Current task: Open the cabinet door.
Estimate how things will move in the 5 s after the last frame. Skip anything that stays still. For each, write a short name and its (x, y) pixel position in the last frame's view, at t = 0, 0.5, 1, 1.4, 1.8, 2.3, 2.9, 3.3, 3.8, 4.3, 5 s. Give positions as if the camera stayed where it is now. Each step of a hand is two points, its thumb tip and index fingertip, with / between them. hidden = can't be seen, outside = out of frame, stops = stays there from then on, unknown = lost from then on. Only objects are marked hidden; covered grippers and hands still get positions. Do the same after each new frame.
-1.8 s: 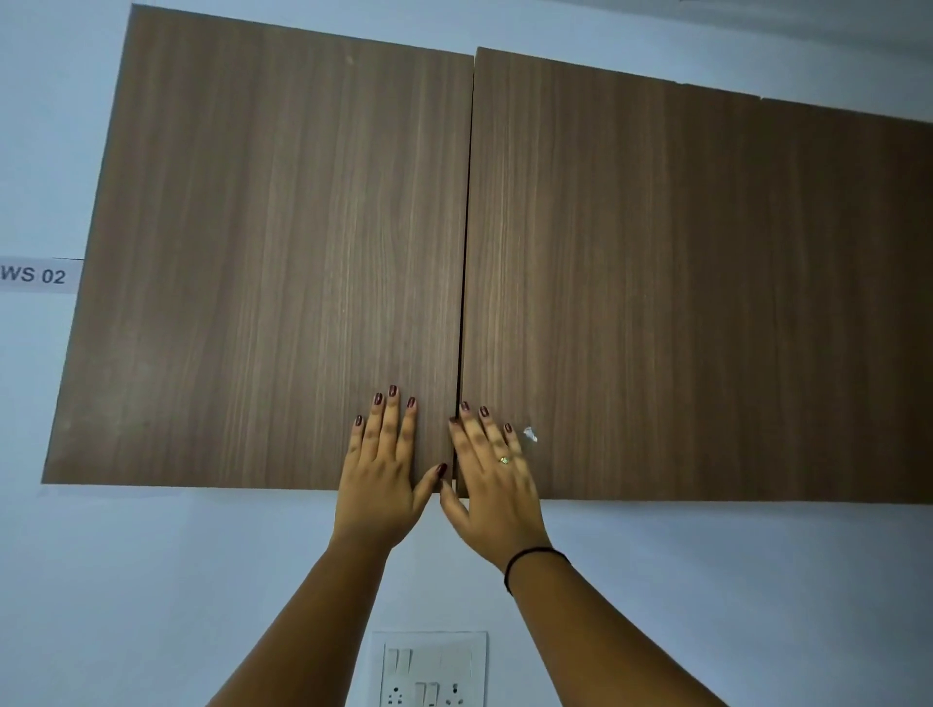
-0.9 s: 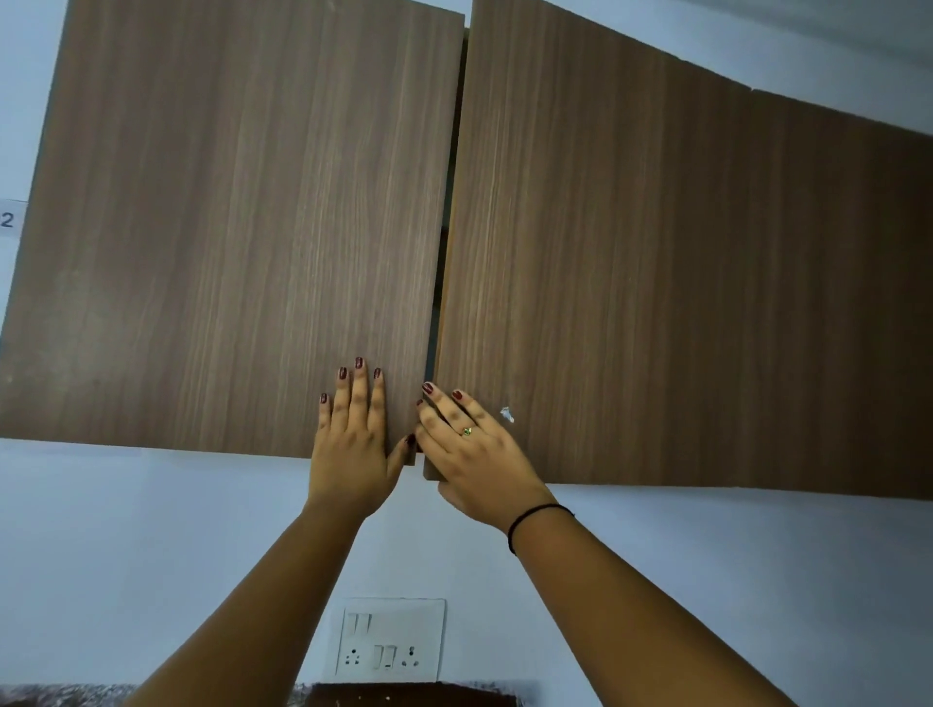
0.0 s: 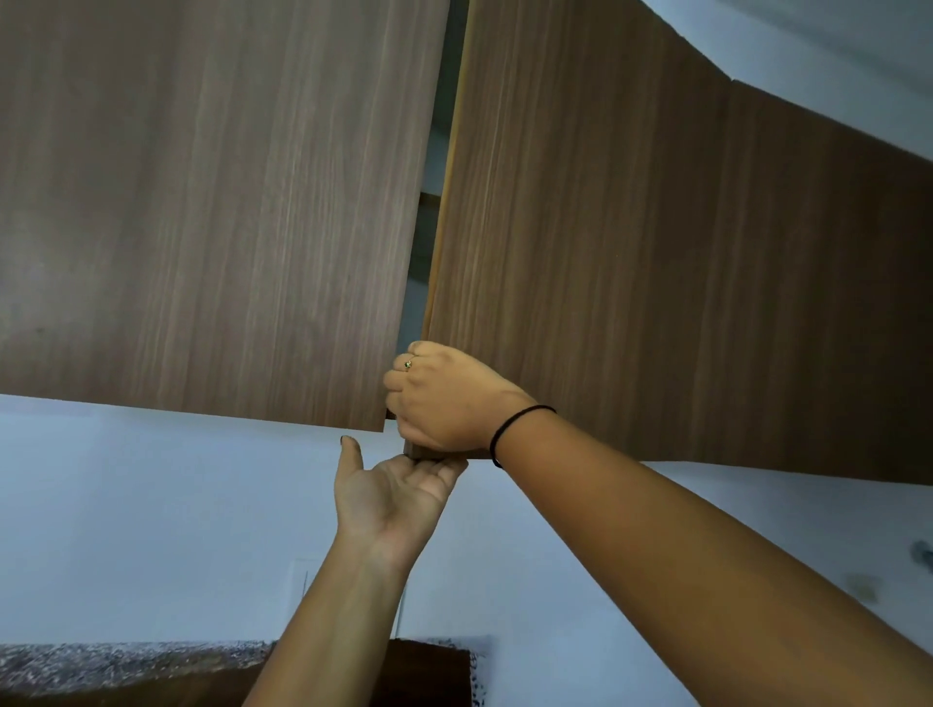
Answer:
wooden cabinet door (right-hinged): (583, 233) (612, 226) (728, 191) (862, 173) outside outside outside outside outside outside outside
left hand: (359, 420)/(445, 425) (388, 458)/(483, 459) (487, 492)/(603, 498) (628, 516)/(753, 546) (769, 532)/(903, 592) (905, 542)/outside outside outside outside outside (578, 525)/(641, 561)
right hand: (394, 408)/(417, 408) (426, 437)/(475, 437) (546, 459)/(588, 464) (693, 505)/(723, 501) (875, 552)/(878, 521) outside outside outside outside outside (785, 606)/(739, 526)

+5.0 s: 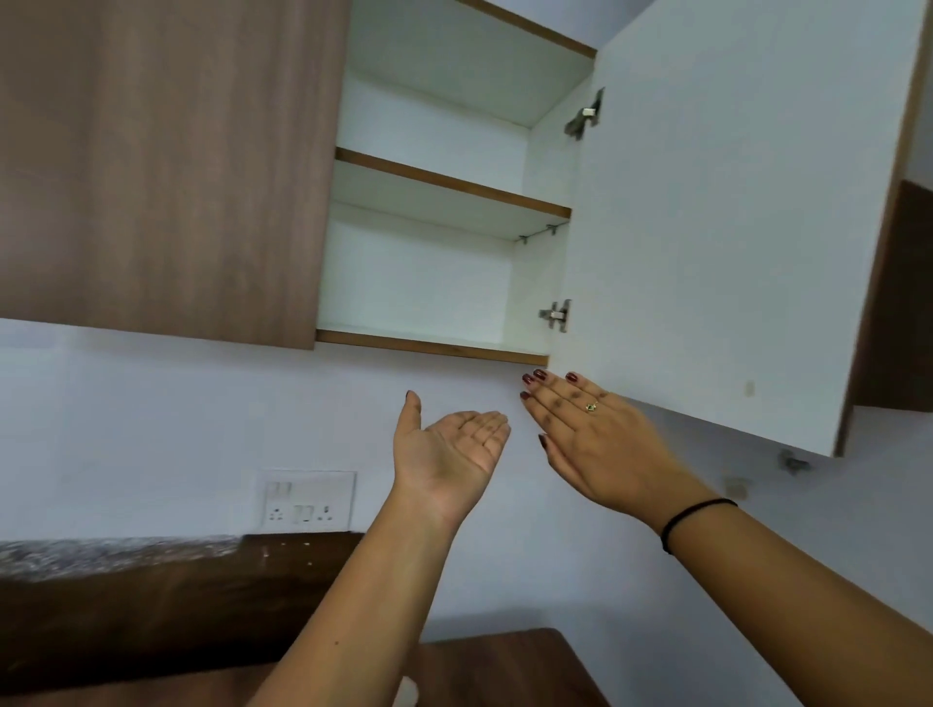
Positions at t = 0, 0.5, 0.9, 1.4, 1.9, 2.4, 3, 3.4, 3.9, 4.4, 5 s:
wooden cabinet door (left-hinged): (163, 163) (163, 163) (163, 163) (163, 163) (196, 117) (194, 106) (193, 127) (164, 106) (72, 37) outside outside
left hand: (424, 389)/(479, 420) (280, 301)/(338, 334) (251, 259)/(299, 299) (364, 278)/(346, 259) (342, 311)/(351, 281) (322, 315)/(318, 287) (317, 316)/(316, 290) (284, 316)/(289, 289) (189, 310)/(206, 278) outside/(4, 232) outside
right hand: (546, 430)/(537, 392) (397, 406)/(397, 367) (330, 385)/(341, 348) (317, 378)/(333, 364) (286, 373)/(295, 359) (283, 334)/(283, 336) (271, 343)/(272, 334) (232, 349)/(243, 339) (104, 337)/(121, 323) outside outside

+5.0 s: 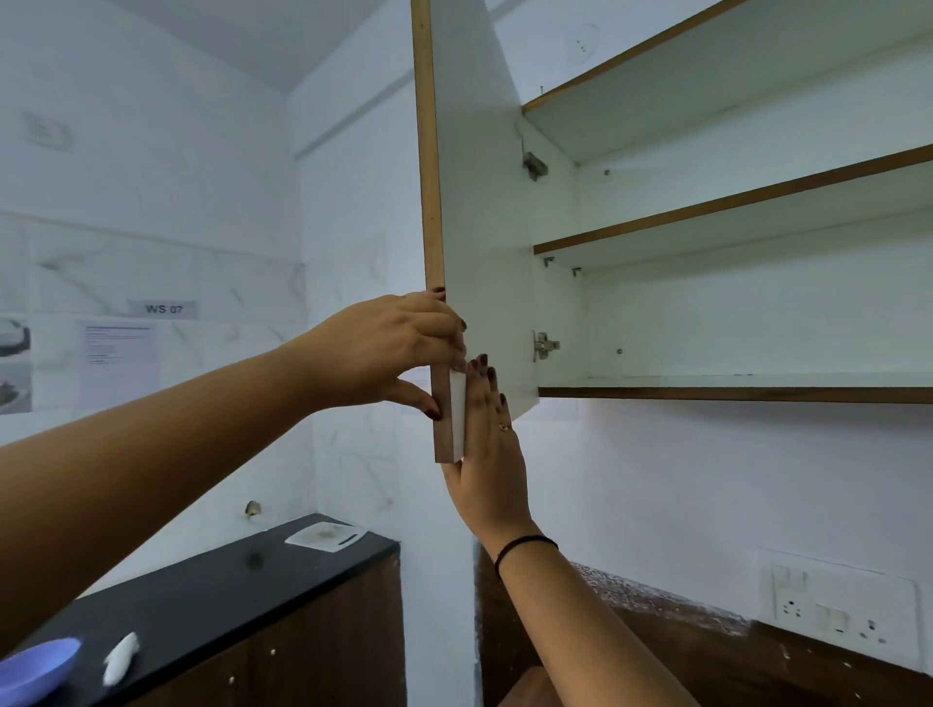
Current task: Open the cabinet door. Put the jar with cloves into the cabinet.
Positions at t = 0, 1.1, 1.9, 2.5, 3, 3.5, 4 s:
wooden cabinet door (left-hinged): (478, 219) (430, 234) (463, 271) (463, 271) (463, 271) hidden hidden
left hand: (444, 408)/(458, 362) (334, 420)/(329, 382) (506, 414)/(495, 358) (689, 569)/(649, 497) outside/(674, 659) outside outside
right hand: (435, 422)/(474, 365) (362, 484)/(359, 416) (519, 479)/(531, 406) (738, 644)/(748, 532) outside/(835, 685) outside outside

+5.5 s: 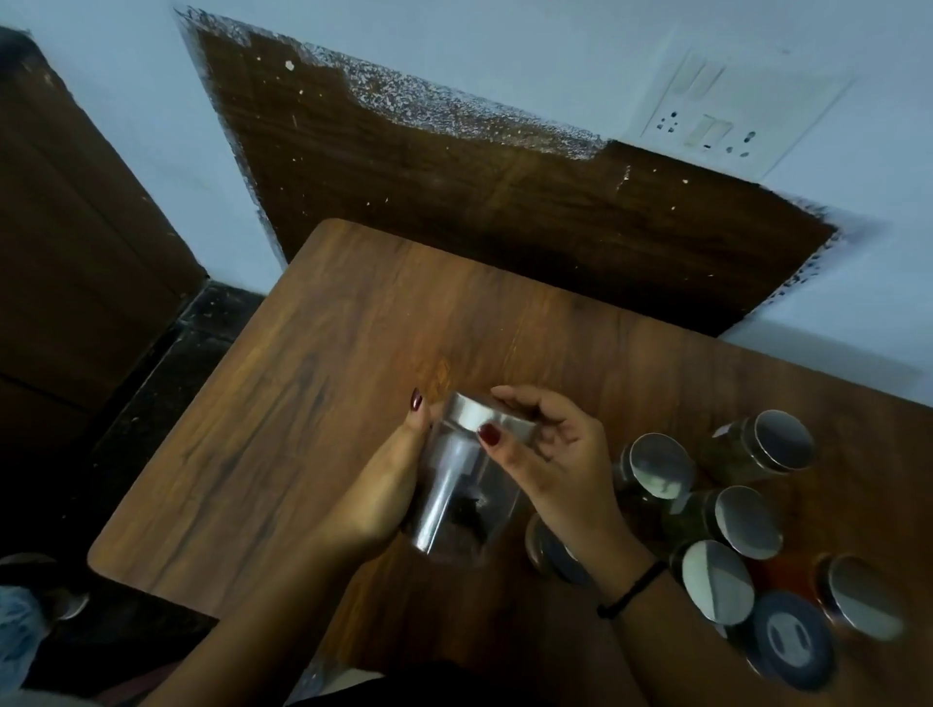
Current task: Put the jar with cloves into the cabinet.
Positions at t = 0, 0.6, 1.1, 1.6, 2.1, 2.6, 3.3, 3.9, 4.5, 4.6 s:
silver-lidded clear jar of cloves: (466, 481) (576, 464) (606, 469) (670, 473) (702, 499) (748, 544) (809, 579) (836, 577) outside outside
left hand: (420, 406)/(476, 430) (515, 438)/(560, 436) (541, 450)/(598, 464) (547, 424)/(613, 441) (604, 407)/(619, 416) (721, 513)/(683, 474) (827, 532)/(743, 482) (751, 501)/(769, 507) (798, 554)/(799, 572) (911, 619)/(863, 593)
right hand: (492, 432)/(496, 394) (596, 412)/(604, 390) (659, 492)/(590, 406) (698, 481)/(631, 411) (734, 460)/(654, 434) (763, 497)/(705, 470) (788, 535)/(744, 487) (813, 622)/(767, 498) outside/(832, 548) outside/(844, 548)

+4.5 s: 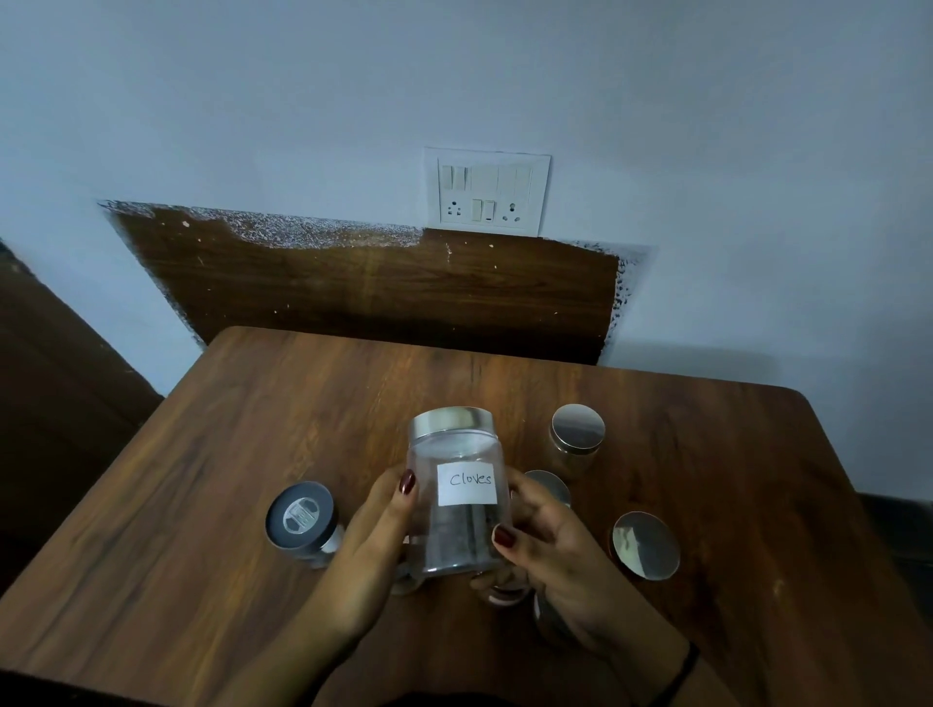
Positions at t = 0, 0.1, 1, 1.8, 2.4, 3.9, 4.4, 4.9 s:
silver-lidded clear jar of cloves: (459, 493) (469, 497) (427, 491) (224, 255) outside outside outside outside
left hand: (420, 472)/(437, 490) (450, 489)/(460, 490) (422, 540)/(395, 486) (213, 314)/(210, 256) outside outside outside outside
right hand: (479, 538)/(477, 472) (492, 540)/(489, 471) (444, 555)/(452, 479) (245, 324)/(291, 256) outside outside outside outside

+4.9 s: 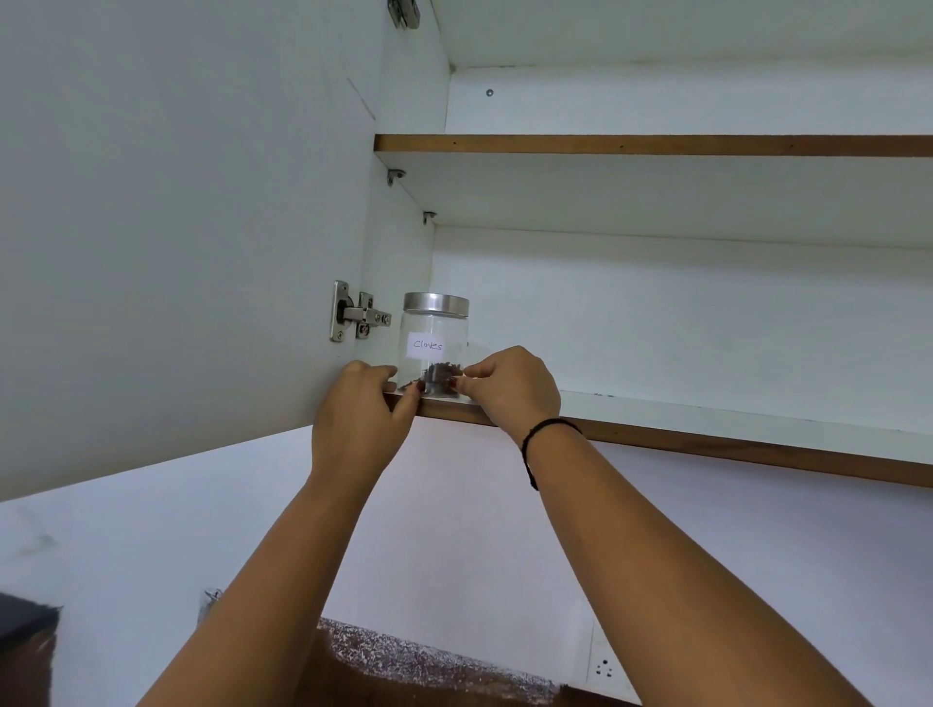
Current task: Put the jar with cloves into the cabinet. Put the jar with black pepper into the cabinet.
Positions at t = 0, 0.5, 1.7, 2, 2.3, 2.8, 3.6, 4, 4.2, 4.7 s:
left hand: (412, 380)/(395, 367) (405, 404)/(376, 376) outside outside outside outside outside outside outside outside
right hand: (455, 376)/(463, 373) (453, 379)/(465, 365) outside outside outside outside outside outside outside outside

